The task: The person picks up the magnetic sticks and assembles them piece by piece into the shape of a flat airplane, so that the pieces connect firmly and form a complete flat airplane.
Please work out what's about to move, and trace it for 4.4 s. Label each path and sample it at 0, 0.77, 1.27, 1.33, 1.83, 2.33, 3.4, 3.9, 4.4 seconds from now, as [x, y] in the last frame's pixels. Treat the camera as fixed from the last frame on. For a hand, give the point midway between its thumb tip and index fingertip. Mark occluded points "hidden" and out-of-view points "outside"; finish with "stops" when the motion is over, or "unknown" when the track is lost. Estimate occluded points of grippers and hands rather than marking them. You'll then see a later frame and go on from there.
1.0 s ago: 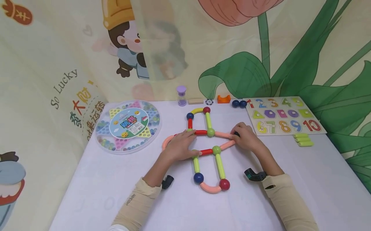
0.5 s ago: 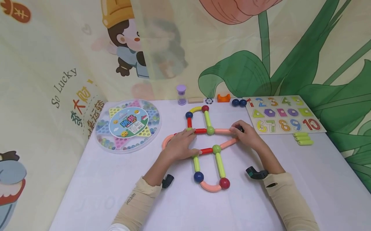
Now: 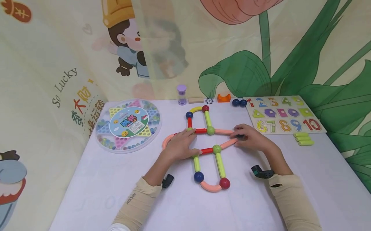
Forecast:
magnetic stick airplane assembly: hidden hidden hidden [204, 142] [199, 141] [194, 141] hidden [191, 141] [191, 141]
dark blue magnetic ball: [240, 135] [240, 134] [240, 135] [239, 135] [234, 135] [229, 134] stops
short green magnetic stick: [301, 135] [301, 135] [301, 135] [300, 135] [295, 134] [288, 127] [232, 129] stops
right hand: [232, 141] [232, 138] [266, 125] [277, 126] [293, 136] [282, 127] [233, 128] unknown

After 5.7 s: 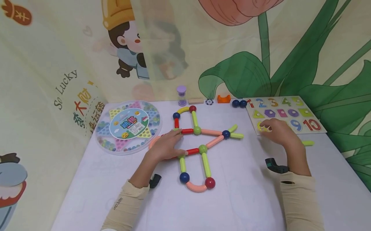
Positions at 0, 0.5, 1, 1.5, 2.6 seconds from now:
dark blue magnetic ball: [235, 103] [235, 103] [237, 113] [238, 122] [238, 123]
dark blue magnetic ball: [243, 104] [243, 104] [243, 104] [243, 104] [246, 117]
right hand: [258, 130] [243, 109] [229, 108] [236, 125] [243, 118]

